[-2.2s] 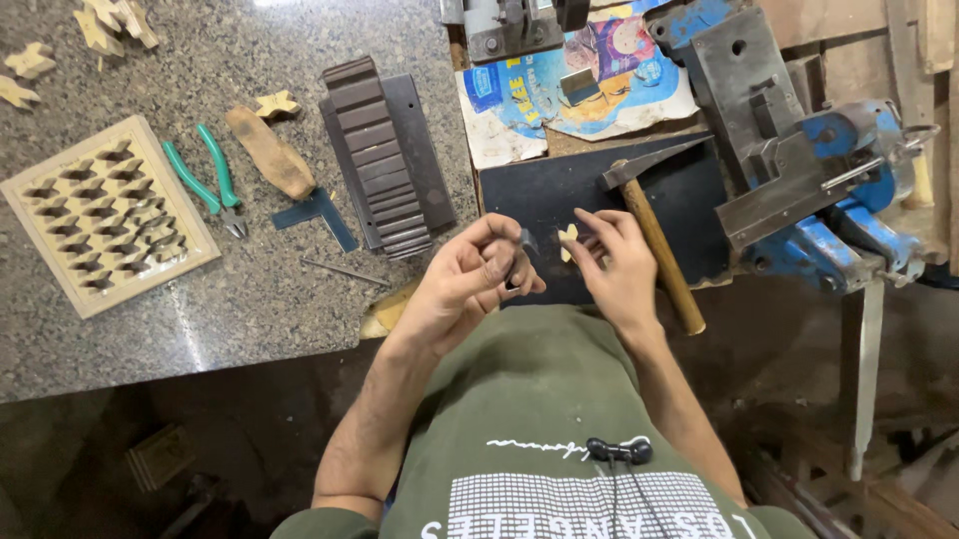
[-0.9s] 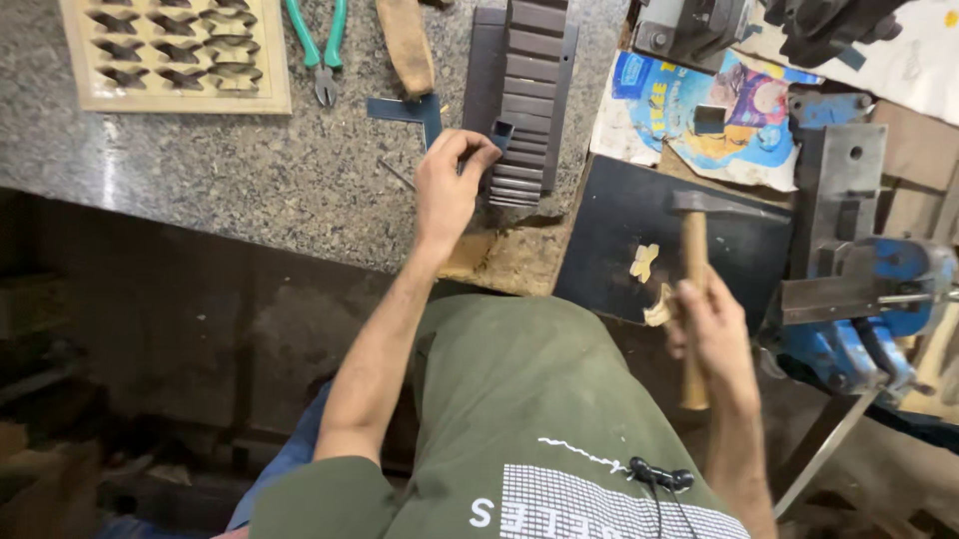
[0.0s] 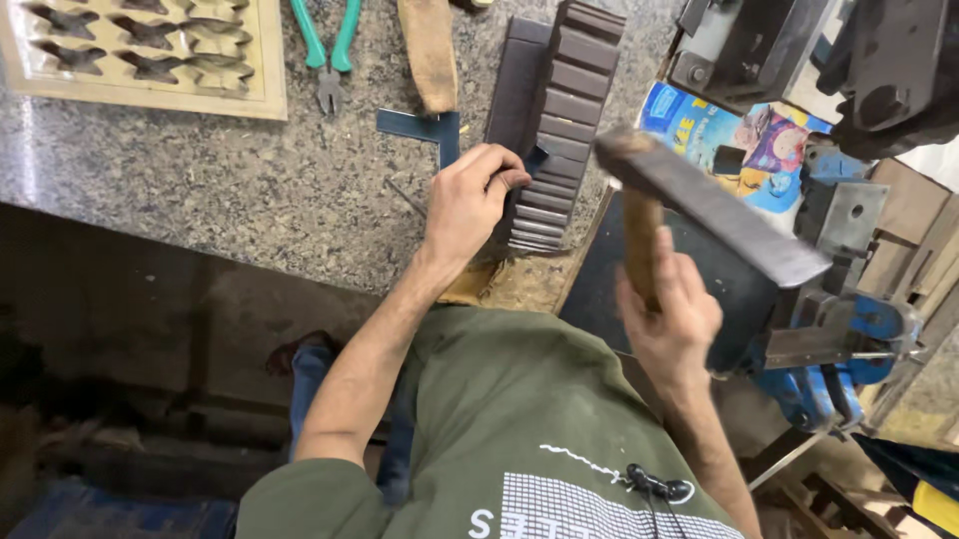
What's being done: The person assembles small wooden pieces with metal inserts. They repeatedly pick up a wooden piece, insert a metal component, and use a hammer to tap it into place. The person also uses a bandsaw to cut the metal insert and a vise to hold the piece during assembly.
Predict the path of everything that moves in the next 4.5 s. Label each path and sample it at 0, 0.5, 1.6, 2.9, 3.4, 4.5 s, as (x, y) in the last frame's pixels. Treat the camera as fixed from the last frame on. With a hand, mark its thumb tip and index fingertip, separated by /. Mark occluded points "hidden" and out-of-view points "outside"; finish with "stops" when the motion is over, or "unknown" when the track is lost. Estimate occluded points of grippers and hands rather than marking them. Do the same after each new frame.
wooden-handled hammer: (644, 237) (671, 270) (783, 338) stops
small bent dark metal strip: (533, 160) (541, 162) (674, 330) (697, 387) (713, 414) (746, 435)
butterfly-shaped wooden piece: hidden hidden (730, 321) (758, 423) (753, 446) (737, 452)
left hand: (519, 166)/(517, 163) (535, 180)/(525, 169) (665, 331)/(668, 305) (684, 384)/(703, 364) (688, 395)/(722, 397) (739, 472)/(756, 445)
right hand: (616, 258)/(655, 207) (652, 308)/(694, 265) (697, 332)/(719, 315) (740, 430)/(783, 405) (742, 447)/(779, 433) (734, 447)/(768, 454)

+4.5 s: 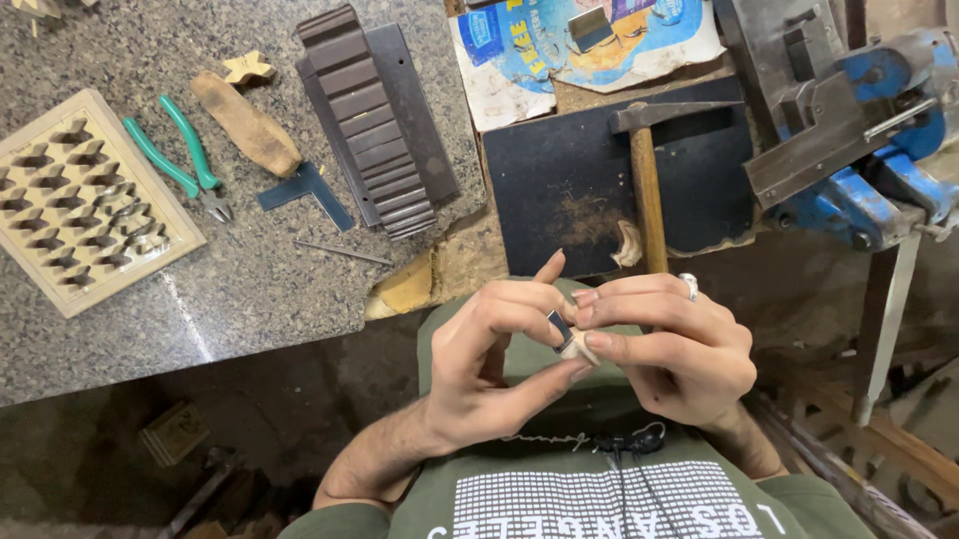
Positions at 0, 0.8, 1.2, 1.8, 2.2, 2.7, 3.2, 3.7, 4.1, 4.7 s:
small bent dark metal strip: (560, 328) (570, 393) (568, 345) (570, 323) (546, 291) (540, 285) (531, 290) (529, 283) (543, 288) (539, 288)
butterfly-shaped wooden piece: (578, 346) (599, 401) (601, 364) (598, 335) (575, 289) (562, 272) (546, 273) (547, 292) (567, 299) (559, 303)
left hand: (583, 366)/(557, 337) (599, 417)/(559, 402) (557, 355)/(555, 323) (564, 329)/(552, 301) (540, 282)/(532, 260) (531, 273)/(524, 258) (515, 275)/(512, 266) (526, 280)/(535, 255) (539, 312)/(549, 268) (531, 307)/(536, 280)
right hand: (594, 339)/(593, 336) (598, 368)/(603, 371) (601, 366)/(609, 332) (612, 331)/(600, 295) (596, 300)/(594, 266) (575, 306)/(588, 275) (565, 308)/(570, 276) (549, 335)/(547, 275) (557, 323)/(566, 271) (563, 306)/(572, 276)

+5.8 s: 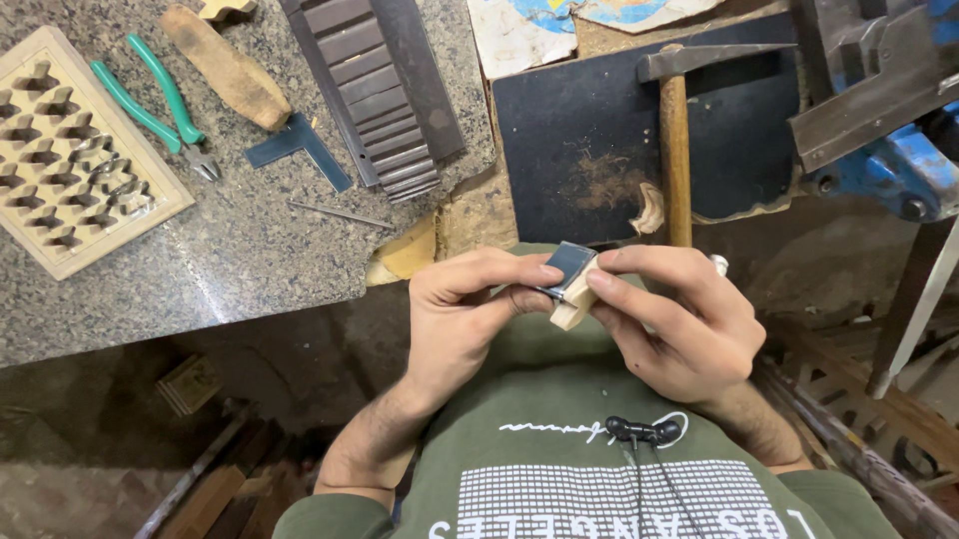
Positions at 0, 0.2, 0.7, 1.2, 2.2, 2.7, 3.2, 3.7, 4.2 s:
wooden-handled hammer: (676, 142) (676, 142) (676, 142) (676, 142) (645, 132) outside outside outside outside
small bent dark metal strip: (565, 268) (574, 275) (568, 289) (554, 239) outside outside outside hidden hidden
butterfly-shaped wooden piece: (577, 298) (583, 304) (589, 316) (572, 279) (557, 170) stops
left hand: (541, 304)/(546, 276) (533, 306)/(553, 286) (543, 332)/(555, 288) (533, 256)/(543, 219) unknown
right hand: (592, 289)/(596, 270) (613, 296)/(614, 289) (624, 324)/(616, 318) (625, 284)/(611, 276) (620, 155)/(624, 114) outside outside outside outside

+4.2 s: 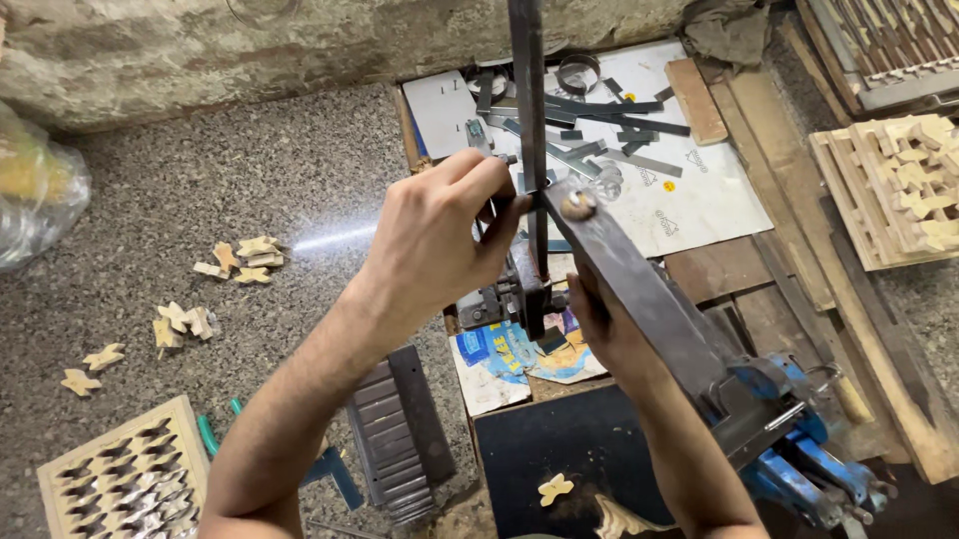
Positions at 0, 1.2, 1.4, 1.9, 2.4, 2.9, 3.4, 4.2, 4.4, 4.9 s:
wooden-handled hammer: (617, 287) (631, 371) (619, 450) (628, 435) stops
small bent dark metal strip: (535, 199) (528, 203) (516, 289) (504, 441) (536, 509) (535, 510) (534, 506) (548, 535) outside (550, 533)
butterfly-shaped wooden piece: (554, 488) (554, 488) (554, 488) (550, 477) outside outside (572, 523) outside outside outside
left hand: (515, 203)/(494, 201) (498, 206)/(485, 207) (493, 296)/(510, 282) (477, 453)/(488, 436) (522, 527)/(526, 510) (521, 525)/(526, 511) (522, 525)/(526, 508) outside outside outside/(539, 528)
right hand: (581, 298)/(594, 280) (613, 388)/(633, 343) (607, 445)/(612, 406) (545, 481)/(555, 463) (593, 533)/(597, 479) (603, 538)/(606, 498) (593, 529)/(606, 501) outside/(623, 536) outside outside/(606, 536)

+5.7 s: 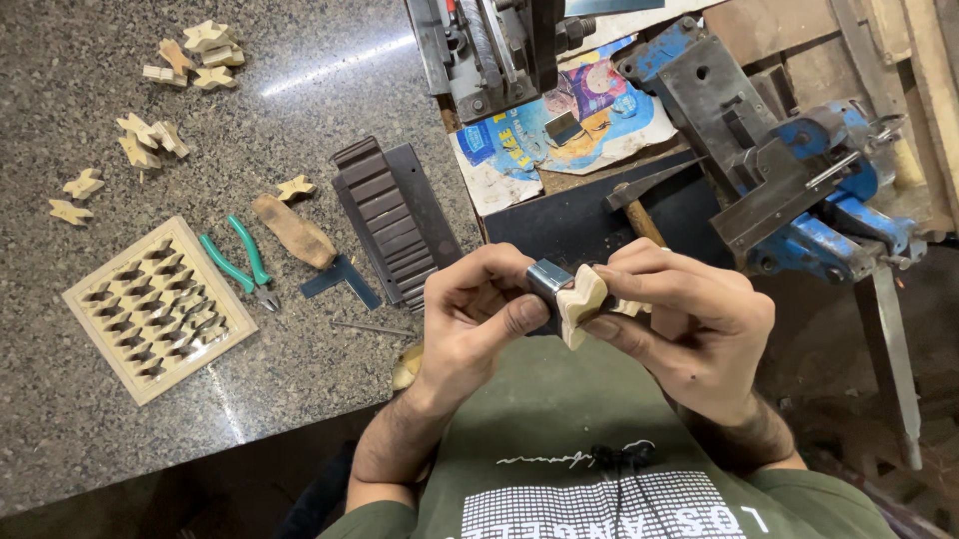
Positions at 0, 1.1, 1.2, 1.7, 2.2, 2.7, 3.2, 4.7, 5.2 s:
small bent dark metal strip: (548, 286) (557, 290) (568, 303) (617, 293) (727, 180) (709, 95) (708, 97) (708, 95) (792, 131)
butterfly-shaped wooden piece: (580, 304) (583, 300) (593, 320) (621, 313) (585, 254) stops
long steel lever handle of the blue cutter: (890, 365) (890, 365) (890, 365) (890, 365) (890, 365) (847, 381) (833, 382) (850, 374) outside
left hand: (538, 307)/(543, 280) (547, 308)/(546, 286) (560, 325)/(558, 296) (599, 308)/(607, 288) (695, 182)/(718, 169) (700, 81)/(721, 72) (691, 89)/(711, 81) (681, 101)/(704, 89) (789, 126)/(784, 121)
right hand: (591, 324)/(607, 275) (601, 324)/(619, 277) (608, 344)/(635, 299) (635, 324)/(659, 288) (730, 292)/(755, 271) (884, 437)/(904, 432) (880, 437)/(896, 435) (897, 446)/(912, 433) (880, 305)/(889, 292)

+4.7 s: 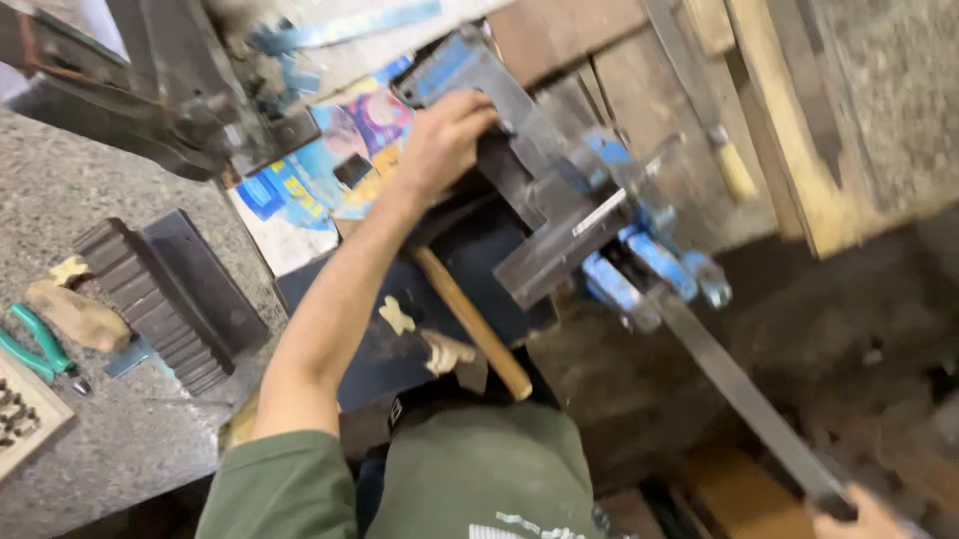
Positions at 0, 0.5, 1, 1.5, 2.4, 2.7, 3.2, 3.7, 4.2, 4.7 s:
small bent dark metal strip: (496, 132) (444, 262) (229, 403) (219, 443) (256, 508) (264, 511) (277, 498) (280, 478) (275, 473) (288, 470)
butterfly-shaped wooden piece: (396, 314) (407, 319) (418, 323) (294, 473) (280, 533) outside outside (310, 499) (302, 493) (318, 486)
long steel lever handle of the blue cutter: (746, 401) (718, 454) outside stops
left hand: (468, 142)/(486, 127) (431, 262)/(439, 246) (205, 413)/(228, 392) (205, 444)/(214, 419) (232, 517)/(252, 478) (244, 526)/(258, 489) (264, 519)/(273, 487) (268, 500)/(279, 469) (260, 494)/(281, 461) (275, 488)/(290, 459)
right hand: (805, 471)/(827, 454) (703, 375)/(713, 360) (413, 336)/(413, 295) (306, 482)/(294, 423) outside/(292, 503) outside outside/(285, 536) (326, 504)/(316, 480) (315, 506)/(306, 471) (328, 497)/(324, 456)

